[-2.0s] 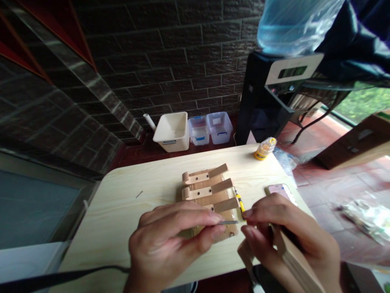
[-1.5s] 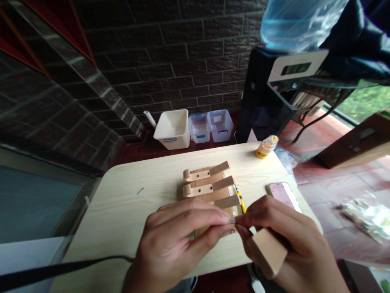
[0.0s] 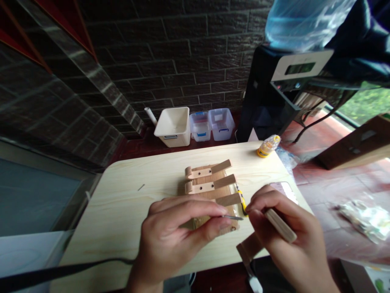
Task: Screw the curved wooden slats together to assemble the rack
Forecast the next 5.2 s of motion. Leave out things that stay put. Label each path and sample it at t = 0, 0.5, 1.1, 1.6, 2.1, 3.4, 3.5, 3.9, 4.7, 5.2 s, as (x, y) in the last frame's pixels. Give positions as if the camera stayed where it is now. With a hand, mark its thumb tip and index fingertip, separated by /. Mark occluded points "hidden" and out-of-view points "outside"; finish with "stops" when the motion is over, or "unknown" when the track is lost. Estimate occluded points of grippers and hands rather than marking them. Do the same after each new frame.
small metal screw: (233, 217) (234, 215) (228, 214) (231, 216) (231, 217) (227, 208) (229, 208) (178, 176) (158, 199) (166, 198)
single curved wooden slat: (268, 230) (258, 236) (258, 227) (257, 238) (266, 228) (254, 228) (253, 229) (265, 213) (256, 206) (256, 207)
left hand: (231, 219)/(228, 218) (237, 222)/(232, 219) (230, 220)/(224, 216) (230, 219)/(226, 218) (229, 221)/(225, 216) (219, 213)/(225, 207) (218, 215)/(226, 214) (189, 181)/(180, 186) (164, 199)/(162, 199) (168, 201)/(170, 198)
right hand: (252, 219)/(251, 221) (238, 225)/(237, 223) (243, 212)/(236, 199) (234, 229)/(239, 226) (248, 212)/(252, 217) (238, 219)/(235, 210) (238, 219)/(234, 212) (270, 184)/(254, 191) (275, 183)/(253, 189) (280, 196)/(253, 197)

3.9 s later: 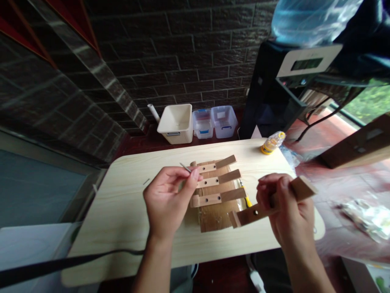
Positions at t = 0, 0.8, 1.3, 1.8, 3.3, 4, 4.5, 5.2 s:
small metal screw: (185, 168) (163, 192) (171, 192) (177, 190) stops
single curved wooden slat: (272, 204) (262, 198) (261, 201) (257, 212) (266, 206) (257, 198) (255, 194) (226, 203)
wooden rack base with three curved slats: (216, 193) (216, 193) (216, 193) (216, 193) (217, 193) (217, 181) stops
left hand: (197, 172)/(188, 178) (170, 192)/(167, 193) (173, 195)/(175, 192) (175, 195)/(177, 190) (221, 229)/(190, 191) (220, 212)/(200, 187) (186, 192)/(180, 186) (202, 209)/(201, 204)
right hand: (277, 177)/(261, 184) (282, 176)/(259, 183) (285, 190)/(258, 191) (272, 196)/(252, 201) (286, 192)/(264, 198) (275, 187)/(256, 195) (271, 183)/(256, 190) (239, 195)/(237, 198)

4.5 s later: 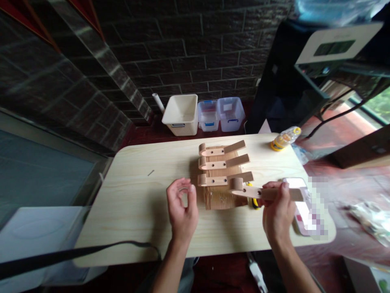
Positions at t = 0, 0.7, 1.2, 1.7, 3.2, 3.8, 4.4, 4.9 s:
single curved wooden slat: (266, 194) (233, 202) (232, 196) (231, 196) (230, 193) (231, 198) stops
left hand: (192, 187)/(185, 180) (208, 205)/(206, 199) (207, 205)/(207, 194) (205, 204)/(204, 192) (203, 203)/(198, 189) (205, 205)/(202, 195) (210, 203)/(209, 197) (210, 202)/(209, 196)
right hand: (286, 183)/(266, 189) (249, 194)/(245, 196) (249, 185)/(245, 192) (247, 185)/(246, 191) (257, 189)/(250, 182) (252, 190)/(251, 190) (248, 190)/(247, 192) (249, 190)/(247, 191)

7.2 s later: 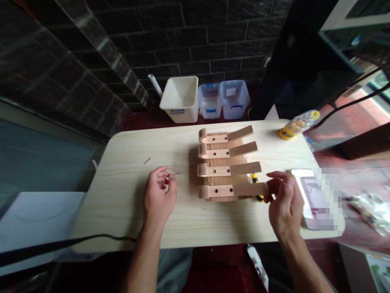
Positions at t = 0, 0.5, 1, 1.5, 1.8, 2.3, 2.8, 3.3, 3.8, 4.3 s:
small metal screw: (177, 173) (178, 174) (168, 171) (232, 232) (236, 235) (244, 224) hidden hidden hidden hidden
single curved wooden slat: (233, 190) (233, 191) (233, 191) (233, 191) (233, 191) (233, 191) (233, 191) (226, 193) (205, 191) (199, 187)
wooden rack base with three curved slats: (227, 165) (227, 165) (227, 165) (227, 165) (227, 165) (227, 165) (227, 165) (224, 167) (218, 170) (218, 170)
left hand: (172, 176)/(167, 169) (177, 172)/(179, 171) (166, 170)/(162, 172) (225, 231)/(222, 230) (230, 233)/(228, 230) (220, 231)/(218, 232) (226, 218)/(224, 214) (206, 208)/(207, 207) (184, 191)/(187, 188) (183, 182)/(185, 180)
right hand: (289, 178)/(268, 178) (297, 176)/(276, 177) (303, 181)/(281, 180) (242, 248)/(245, 228) (238, 235)/(240, 230) (253, 229)/(257, 230) (289, 126)/(283, 133) (252, 119)/(252, 130) (267, 141)/(264, 149) (287, 172)/(286, 173)

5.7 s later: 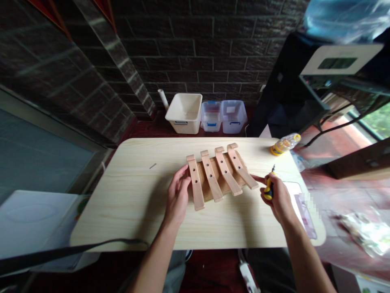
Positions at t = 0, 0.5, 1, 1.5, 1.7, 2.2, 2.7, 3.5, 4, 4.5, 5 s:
single curved wooden slat: (196, 183) (200, 199) (202, 207) (201, 207) (201, 207) (201, 207) (201, 206) (201, 206) (194, 177) stops
wooden rack base with three curved slats: (218, 177) (226, 196) (230, 202) (230, 202) (230, 202) (230, 201) (229, 202) (229, 202) (226, 201) stops
yellow and black screwdriver: (270, 184) (283, 203) (278, 198) (275, 195) (275, 195) (274, 195) (273, 194) (274, 193) (271, 186) (184, 188) (169, 197)
left hand: (190, 176)/(188, 167) (198, 183)/(197, 176) (203, 192)/(199, 182) (202, 193)/(200, 184) (202, 192)/(200, 183) (202, 193)/(201, 183) (202, 192)/(201, 183) (199, 190)/(200, 182) (181, 186)/(183, 187) (184, 202)/(192, 214) unknown
right hand: (269, 174)/(267, 186) (276, 190)/(273, 202) (273, 183)/(266, 199) (270, 184)/(265, 199) (270, 184)/(265, 198) (269, 184)/(265, 198) (267, 183)/(265, 198) (269, 182)/(268, 197) (256, 180)/(264, 196) (177, 194)/(181, 202) (166, 198)/(164, 196)

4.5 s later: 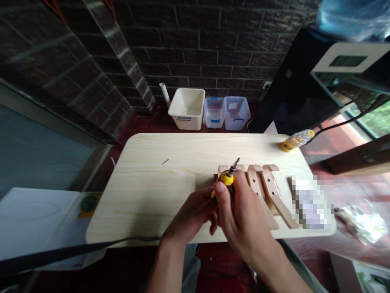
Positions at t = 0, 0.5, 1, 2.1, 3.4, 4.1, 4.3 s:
single curved wooden slat: (222, 170) (222, 170) (222, 170) (222, 170) (222, 170) (227, 194) (228, 194)
yellow and black screwdriver: (226, 179) (214, 188) (224, 187) (272, 176) (257, 184) (254, 189) (249, 188)
right hand: (219, 185)/(222, 193) (211, 189)/(203, 187) (224, 185)/(212, 189) (271, 172)/(259, 182) (254, 186)/(252, 187) (253, 191)/(249, 189) (250, 192)/(246, 187)

